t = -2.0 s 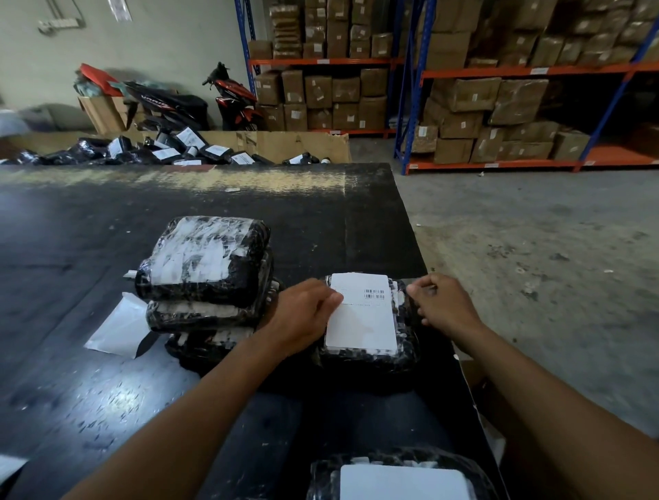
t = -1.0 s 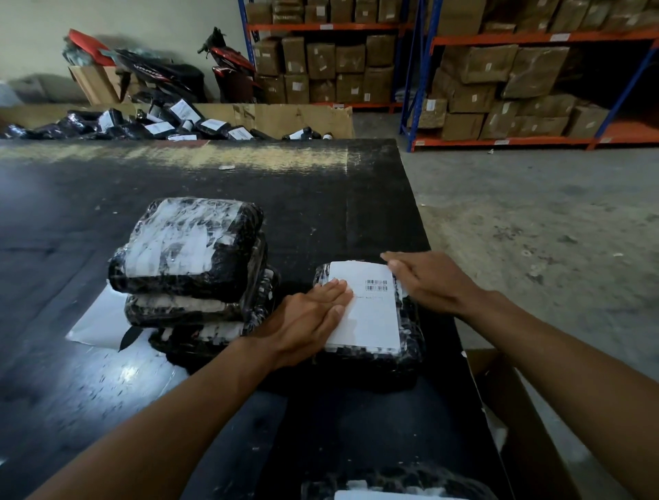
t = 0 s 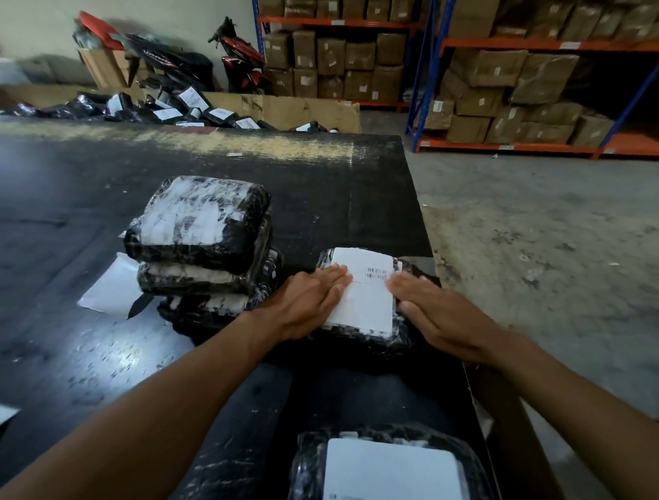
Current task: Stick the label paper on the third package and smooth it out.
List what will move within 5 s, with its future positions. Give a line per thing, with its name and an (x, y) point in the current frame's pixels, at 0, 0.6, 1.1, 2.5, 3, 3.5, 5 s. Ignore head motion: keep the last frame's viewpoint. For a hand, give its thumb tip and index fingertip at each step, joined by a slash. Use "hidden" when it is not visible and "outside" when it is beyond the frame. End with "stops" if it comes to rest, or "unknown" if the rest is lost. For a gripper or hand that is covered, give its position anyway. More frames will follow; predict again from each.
left hand: (339, 283)/(350, 268) (340, 284)/(348, 265) (340, 292)/(342, 267) (327, 347)/(338, 318) (338, 308)/(344, 279) (336, 293)/(339, 267) (328, 269)/(316, 273)
right hand: (402, 300)/(388, 275) (406, 300)/(390, 278) (413, 349)/(400, 324) (382, 302)/(372, 275) stops

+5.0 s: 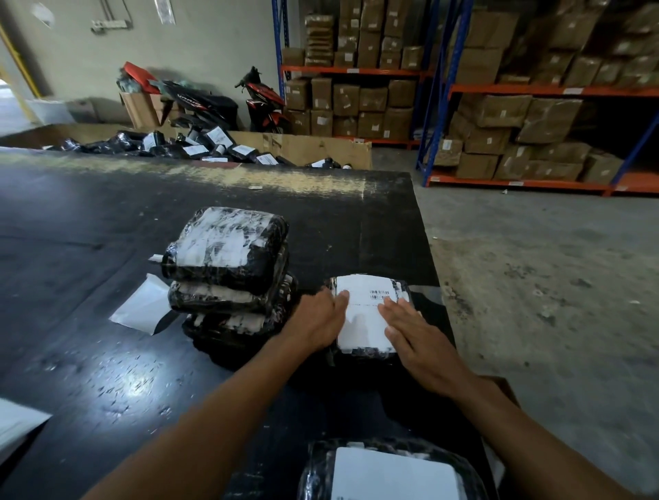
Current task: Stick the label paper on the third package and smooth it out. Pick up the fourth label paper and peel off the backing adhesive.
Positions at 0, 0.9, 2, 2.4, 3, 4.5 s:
black wrapped package with white label: (367, 319) (369, 316) outside outside outside outside
left hand: (339, 294)/(328, 297) (346, 306)/(340, 285) (366, 473)/(374, 445) outside outside outside
right hand: (387, 325)/(379, 300) (384, 304)/(401, 295) (465, 493)/(481, 494) outside outside outside

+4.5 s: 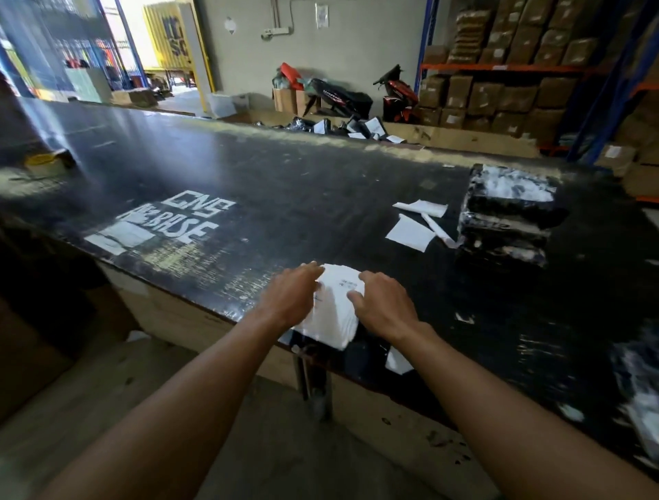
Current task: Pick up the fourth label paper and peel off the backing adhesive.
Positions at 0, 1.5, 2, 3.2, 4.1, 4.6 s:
white shipping label with barcodes: (334, 302) (467, 208) (522, 197) (485, 236) (407, 249) (402, 243)
left hand: (315, 281)/(322, 265) (431, 227)/(429, 227) (467, 230)/(471, 232) (462, 216)/(468, 216) (408, 219)/(416, 223) (399, 239)/(405, 240)
right hand: (352, 290)/(359, 282) (463, 216)/(466, 212) (518, 205)/(521, 200) (479, 235)/(489, 233) (410, 210)/(412, 218) (429, 216)/(422, 228)

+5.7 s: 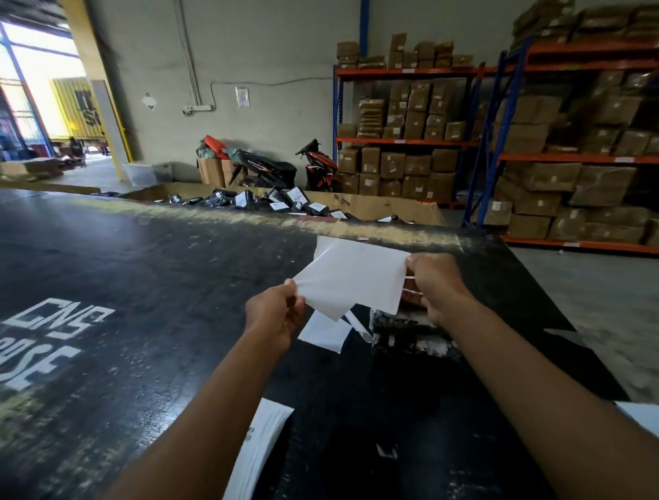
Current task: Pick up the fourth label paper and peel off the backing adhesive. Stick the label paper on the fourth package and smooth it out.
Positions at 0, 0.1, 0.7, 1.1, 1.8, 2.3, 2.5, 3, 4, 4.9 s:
white shipping label with barcodes: (360, 274) (366, 274) (391, 246) (386, 241) (379, 235) (402, 246) (411, 246) (422, 242) (417, 270) (417, 272)
white label backing sheet: (319, 289) (314, 291) (293, 305) (306, 318) (295, 315) (287, 313) stops
left hand: (296, 284)/(300, 290) (287, 286)/(289, 290) (270, 310)/(270, 307) (306, 316)/(302, 327) (380, 223)/(371, 229) (391, 234)/(390, 223) (402, 234)/(404, 223) (395, 243)/(396, 242) (393, 263)/(372, 254) (393, 267)/(373, 252)
right hand: (410, 264)/(399, 265) (415, 262)/(403, 264) (431, 230)/(423, 227) (431, 224)/(420, 225) (383, 251)/(377, 243) (441, 236)/(433, 242) (448, 223)/(443, 247) (442, 237)/(439, 242) (434, 262)/(458, 252) (434, 267)/(451, 256)

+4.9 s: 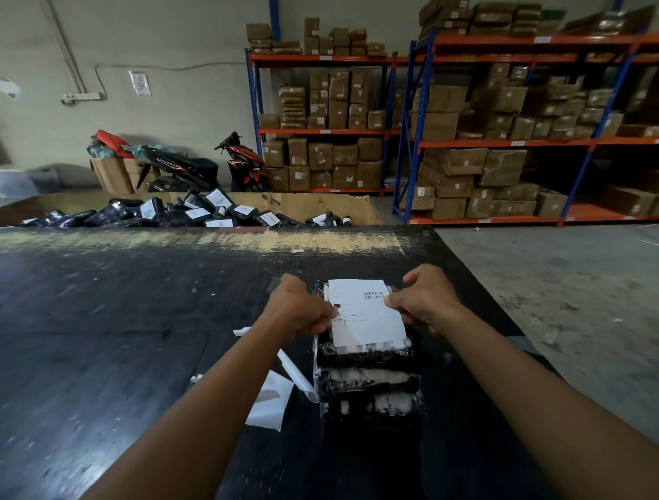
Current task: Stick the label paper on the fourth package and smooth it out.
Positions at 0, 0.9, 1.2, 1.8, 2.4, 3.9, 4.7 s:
left hand: (336, 311)/(309, 289) (333, 328)/(327, 313) (337, 322)/(310, 297) (349, 305)/(357, 287) (350, 317)/(362, 304) (351, 311)/(364, 302) (349, 321)/(361, 301)
right hand: (385, 302)/(402, 283) (397, 331)/(398, 305) (395, 334)/(398, 311) (400, 291)/(390, 283) (386, 294)/(369, 285) (408, 307)/(391, 294) (378, 342)/(368, 306)

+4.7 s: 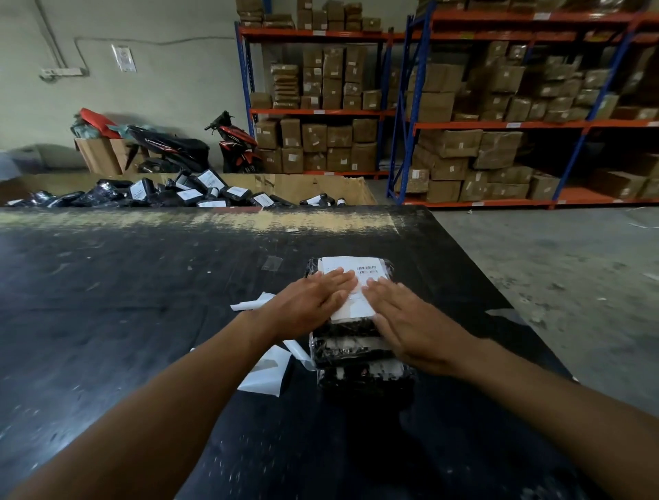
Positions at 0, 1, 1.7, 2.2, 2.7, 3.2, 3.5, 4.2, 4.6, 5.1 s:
left hand: (345, 291)/(356, 273) (345, 290)/(356, 273) (361, 338)/(368, 301) (319, 348)/(331, 314) (328, 302)/(342, 280) (315, 298)/(332, 283) (360, 257)/(366, 245) (316, 250)/(316, 263) (290, 256)/(275, 280) (335, 277)/(331, 275)
right hand: (373, 310)/(363, 277) (409, 322)/(399, 318) (380, 293)/(370, 273) (377, 297)/(368, 274) (378, 295)/(369, 275) (377, 294)/(368, 274) (377, 292)/(367, 272) (377, 294)/(367, 274) (377, 293)/(367, 273) (378, 283)/(371, 275)

